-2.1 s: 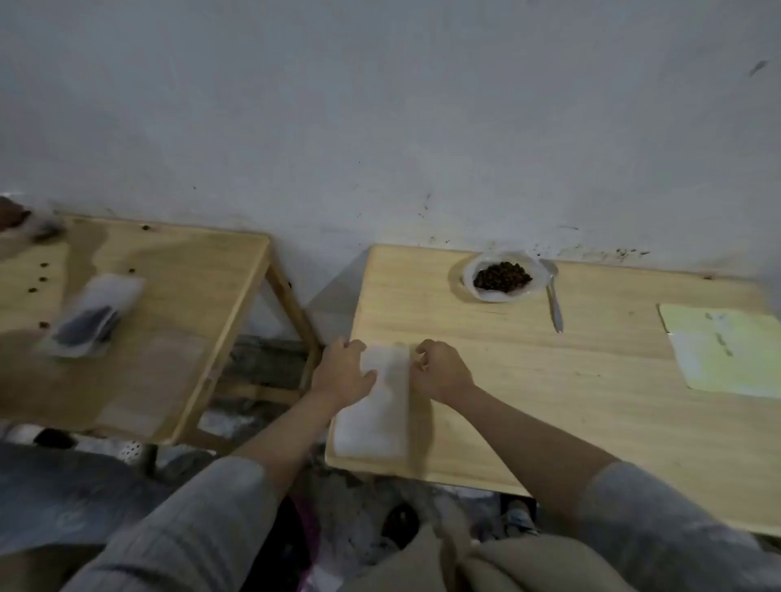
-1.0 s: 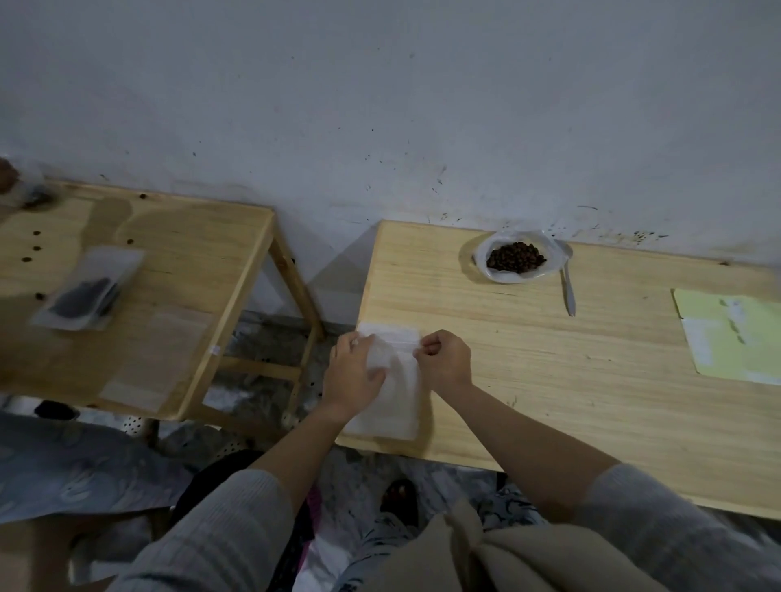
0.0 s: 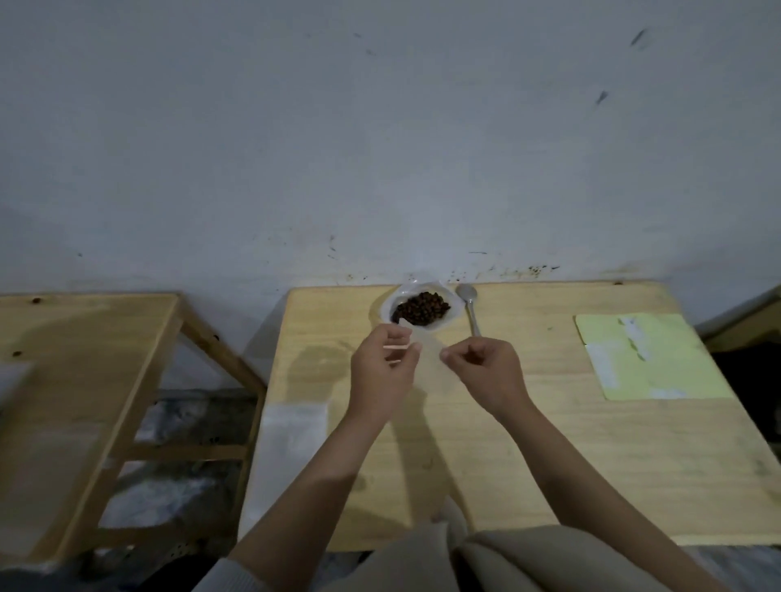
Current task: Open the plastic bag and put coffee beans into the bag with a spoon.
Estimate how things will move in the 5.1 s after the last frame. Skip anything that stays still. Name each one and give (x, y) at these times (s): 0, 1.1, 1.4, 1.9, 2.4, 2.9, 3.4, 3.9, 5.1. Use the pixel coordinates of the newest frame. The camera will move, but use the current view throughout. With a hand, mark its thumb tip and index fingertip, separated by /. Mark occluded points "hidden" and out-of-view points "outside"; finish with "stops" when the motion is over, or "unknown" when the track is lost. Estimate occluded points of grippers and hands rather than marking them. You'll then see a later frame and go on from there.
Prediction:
clear plastic zip bag: (423, 363) (453, 373) (457, 378) (446, 398) (456, 390) (467, 358) (470, 361) (458, 363) (428, 361)
left hand: (417, 343)/(410, 335) (469, 352)/(465, 332) (465, 348)/(468, 339) (454, 357)/(459, 349) (471, 355)/(476, 350) (505, 408)/(448, 313) (490, 402)/(444, 324) (468, 402)/(429, 330) (457, 379)/(401, 336)
right hand: (441, 353)/(444, 360) (478, 354)/(477, 350) (473, 354)/(473, 355) (470, 357)/(467, 360) (482, 349)/(471, 348) (491, 354)/(487, 350) (487, 355)/(489, 342) (484, 358)/(486, 333) (472, 334)/(479, 338)

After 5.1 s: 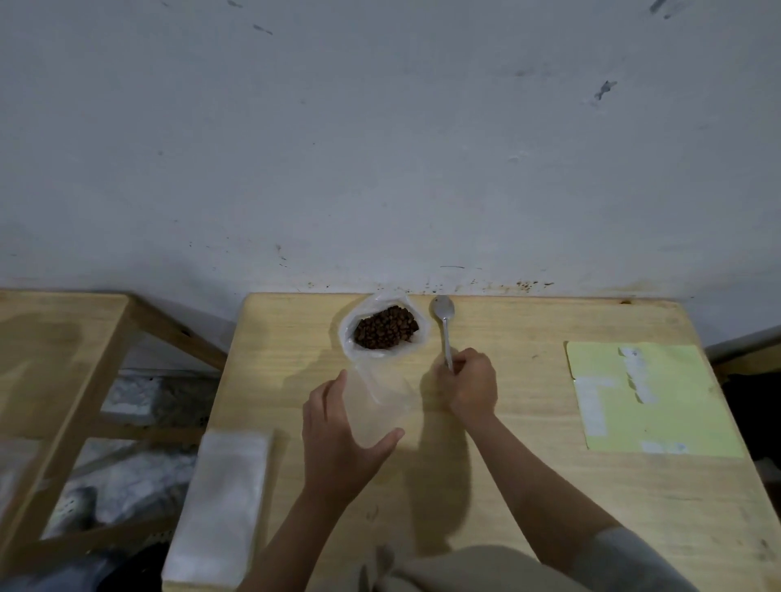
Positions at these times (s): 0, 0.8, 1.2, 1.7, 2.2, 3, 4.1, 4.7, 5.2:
clear plastic zip bag: (372, 405) (356, 407) (350, 406) (356, 397) (365, 387) (362, 394) (356, 393) (360, 387) (361, 388)
metal spoon: (445, 332) (466, 309) (424, 335) (431, 335) (434, 327) (423, 336) (418, 326) (426, 331) (425, 338)
left hand: (400, 432)/(343, 373) (384, 435)/(323, 376) (376, 428)/(316, 379) (381, 428)/(328, 364) (393, 408)/(348, 348) (390, 413)/(348, 357) (383, 409)/(340, 353) (386, 406)/(346, 349) (387, 406)/(344, 345)
right hand: (439, 361)/(447, 365) (491, 311)/(485, 307) (434, 332)/(429, 332) (457, 332)/(449, 333) (465, 323)/(455, 322) (448, 332)/(441, 334) (436, 325)/(428, 326) (449, 328)/(441, 328) (451, 328)/(441, 330)

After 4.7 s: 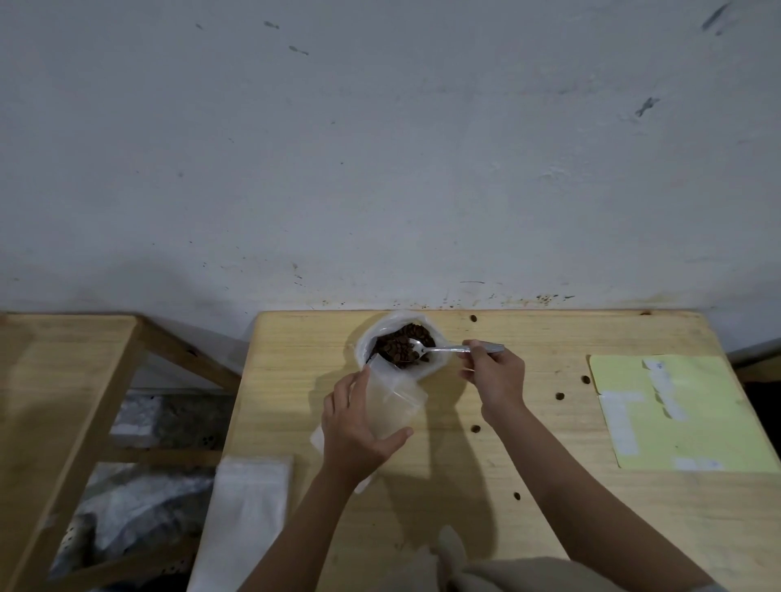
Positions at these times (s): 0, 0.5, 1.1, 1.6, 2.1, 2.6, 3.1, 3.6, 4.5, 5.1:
clear plastic zip bag: (383, 409) (385, 412) (376, 416) (389, 401) (448, 479) (487, 538) (522, 562) (564, 554) (581, 498) (567, 500)
metal spoon: (449, 349) (453, 357) (440, 348) (437, 352) stops
left hand: (411, 429)/(367, 370) (413, 430)/(365, 366) (406, 431)/(350, 370) (424, 416)/(353, 345) (408, 412)/(408, 425) (459, 472)/(444, 489) (511, 499)/(508, 503) (550, 491)/(544, 491) (544, 447)/(531, 444) (510, 432)/(498, 424)
right hand: (473, 345)/(464, 346) (478, 346)/(468, 349) (456, 348)/(454, 344) (427, 385)/(427, 388) (486, 408)/(484, 430) (502, 484)/(509, 495) (529, 504)/(529, 506) (581, 507)/(577, 506) (599, 448)/(605, 436) (581, 439)/(584, 425)

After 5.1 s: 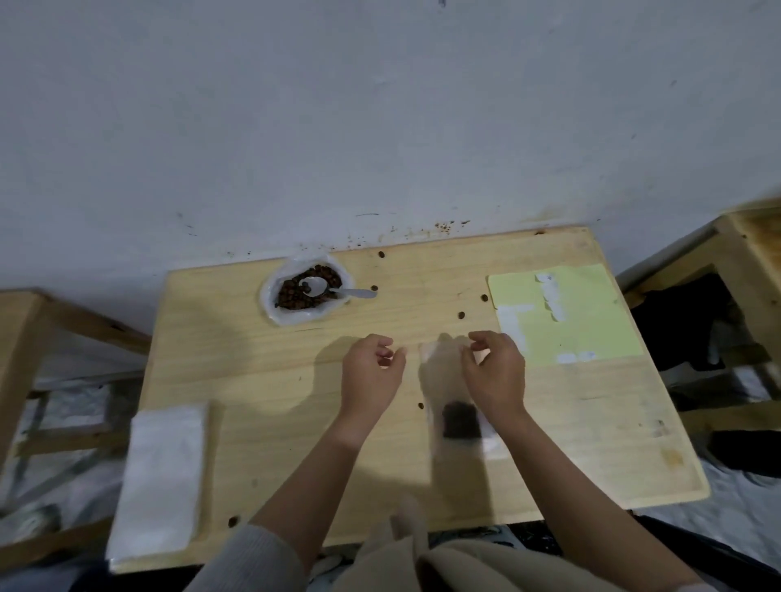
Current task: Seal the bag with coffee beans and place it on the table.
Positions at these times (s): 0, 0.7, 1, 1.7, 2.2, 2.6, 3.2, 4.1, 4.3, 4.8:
clear plastic zip bag: hidden (171, 477) (168, 476) (160, 483) (140, 468) (172, 428) (209, 404) (217, 438) (221, 443) (228, 427)
left hand: (401, 349)/(393, 344) (169, 463)/(160, 434) (173, 458)/(156, 427) (149, 458)/(144, 431) (125, 429)/(116, 416) (161, 381)/(147, 381) (213, 365)/(192, 363) (227, 375)/(209, 367) (226, 378)/(213, 372) (228, 379)/(222, 370)
right hand: (465, 346)/(470, 334) (190, 429)/(206, 423) (178, 430)/(193, 418) (188, 426)/(183, 424) (187, 408)/(163, 411) (210, 390)/(197, 404) (222, 405)/(224, 387) (256, 379)/(237, 376) (256, 367)/(237, 362) (267, 359)/(246, 364)

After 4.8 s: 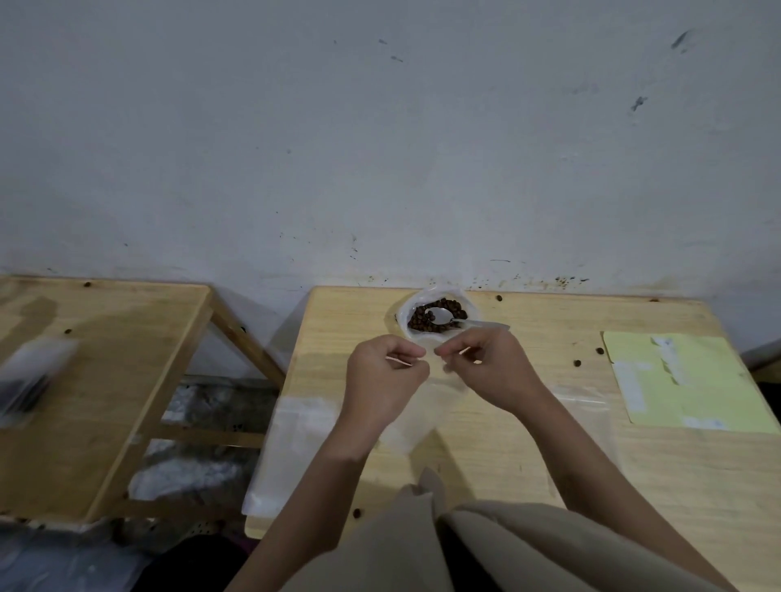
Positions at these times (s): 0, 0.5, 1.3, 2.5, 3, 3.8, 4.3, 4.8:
clear plastic zip bag: (420, 403) (425, 396) (424, 382) (430, 363) (427, 356) (417, 370) (420, 362) (412, 365)
metal spoon: (465, 321) (465, 321) (465, 321) (468, 313) (466, 314) (481, 307) (459, 322) (472, 316)
left hand: (422, 364)/(426, 354) (432, 368)/(435, 355) (438, 421)/(394, 343) (456, 378)/(414, 329) (454, 372)/(409, 316) (445, 375)/(398, 323) (448, 370)/(406, 322) (438, 374)/(396, 327)
right hand: (449, 356)/(437, 355) (430, 368)/(442, 350) (445, 372)/(452, 345) (488, 318)/(480, 316) (489, 316)/(477, 315) (510, 311)/(499, 306) (480, 324)/(468, 322) (499, 317)/(486, 316)

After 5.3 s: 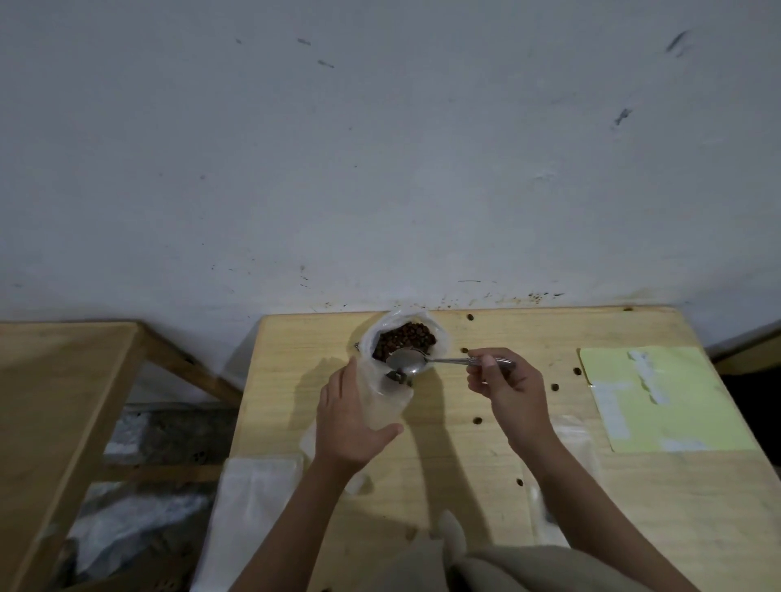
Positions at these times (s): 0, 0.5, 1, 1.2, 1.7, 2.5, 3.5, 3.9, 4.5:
clear plastic zip bag: (377, 411) (381, 406) (384, 403) (383, 404) (385, 406) (391, 395) (458, 431) (499, 460) (555, 465)
metal spoon: (449, 361) (451, 338) (430, 352) (435, 351) (456, 361) (439, 348) (440, 354) stops
left hand: (404, 422)/(351, 353) (411, 416)/(359, 353) (414, 412)/(365, 350) (413, 414)/(363, 352) (410, 416)/(360, 345) (420, 404)/(363, 338) (416, 389)/(410, 385) (449, 407)/(453, 415) (537, 422)/(540, 417)
right hand: (485, 358)/(470, 358) (474, 346)/(463, 338) (451, 352)/(439, 350) (461, 353)/(450, 350) (491, 357)/(475, 357) (462, 347)/(468, 343) (497, 380)/(495, 391) (531, 406)/(533, 419) (567, 420)/(569, 424)

